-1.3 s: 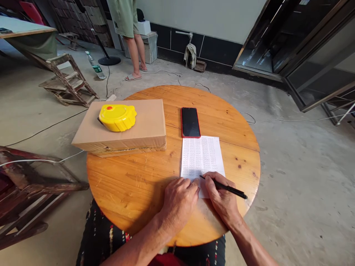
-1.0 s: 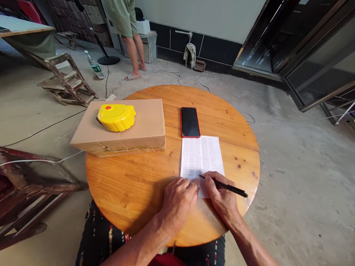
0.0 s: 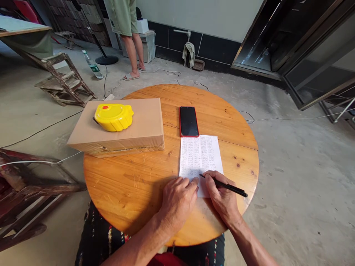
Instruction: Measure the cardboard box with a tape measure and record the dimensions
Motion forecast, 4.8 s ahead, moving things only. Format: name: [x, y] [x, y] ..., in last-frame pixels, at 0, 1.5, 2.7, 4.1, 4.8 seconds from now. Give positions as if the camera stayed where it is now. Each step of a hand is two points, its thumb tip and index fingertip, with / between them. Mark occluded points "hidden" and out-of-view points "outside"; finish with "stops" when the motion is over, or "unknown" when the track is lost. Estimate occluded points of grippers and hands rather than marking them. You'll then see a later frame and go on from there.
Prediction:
black pen: [224, 185] [212, 173] [202, 197] stops
yellow tape measure: [114, 117] [114, 117] [125, 126] [205, 194] [175, 196]
brown cardboard box: [120, 129] [120, 129] [120, 129] [120, 129] [116, 157]
left hand: [194, 187]/[198, 181] [190, 200]/[193, 196] [168, 205]/[171, 210] outside/[26, 147] [61, 183]/[69, 161]
right hand: [208, 176]/[203, 178] [218, 167]/[205, 159] [90, 119]/[104, 124] [188, 192]/[176, 172] [162, 190]/[162, 169]

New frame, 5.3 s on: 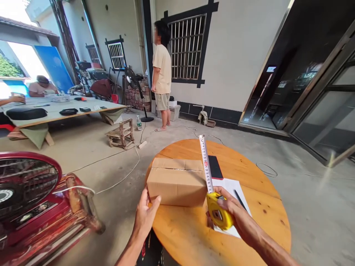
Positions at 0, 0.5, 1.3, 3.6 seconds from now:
yellow tape measure: [220, 211] [222, 197] [225, 176] [221, 201]
left hand: [161, 194]/[155, 185] [154, 179]/[152, 171] [153, 178]/[149, 166] [163, 185]/[155, 174]

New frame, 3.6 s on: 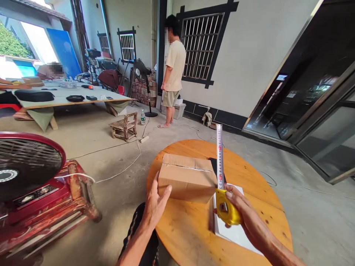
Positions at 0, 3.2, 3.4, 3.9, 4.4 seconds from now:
yellow tape measure: [227, 208] [213, 261] [214, 239] [183, 168] [174, 159]
left hand: [168, 184]/[160, 172] [158, 180]/[157, 175] [164, 186]/[162, 183] [163, 196]/[168, 183] [164, 178]/[169, 171]

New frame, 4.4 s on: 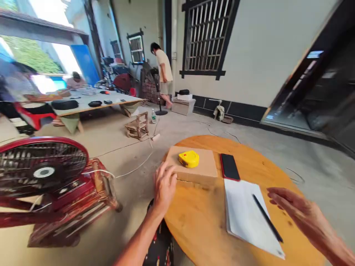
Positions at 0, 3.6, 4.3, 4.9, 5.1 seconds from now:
black pen: [267, 218] hidden [326, 245] outside outside
left hand: [179, 178]/[183, 171] outside/[267, 261] [258, 260]/[267, 262] [257, 256]/[265, 257] [257, 253]/[266, 249]

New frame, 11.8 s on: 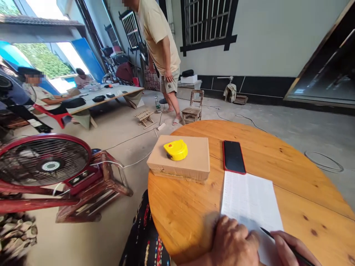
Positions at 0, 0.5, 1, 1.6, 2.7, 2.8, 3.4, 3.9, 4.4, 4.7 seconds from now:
black pen: hidden hidden outside [310, 264] [308, 265] [308, 265] [307, 265] [305, 265] stops
left hand: [255, 244]/[252, 244] [257, 243]/[252, 245] [257, 245]/[256, 246] [250, 242]/[260, 238] [249, 241]/[258, 237] [249, 241]/[258, 238] [249, 241]/[258, 240] [250, 242]/[258, 240] [250, 242]/[258, 239] [251, 241]/[258, 236]

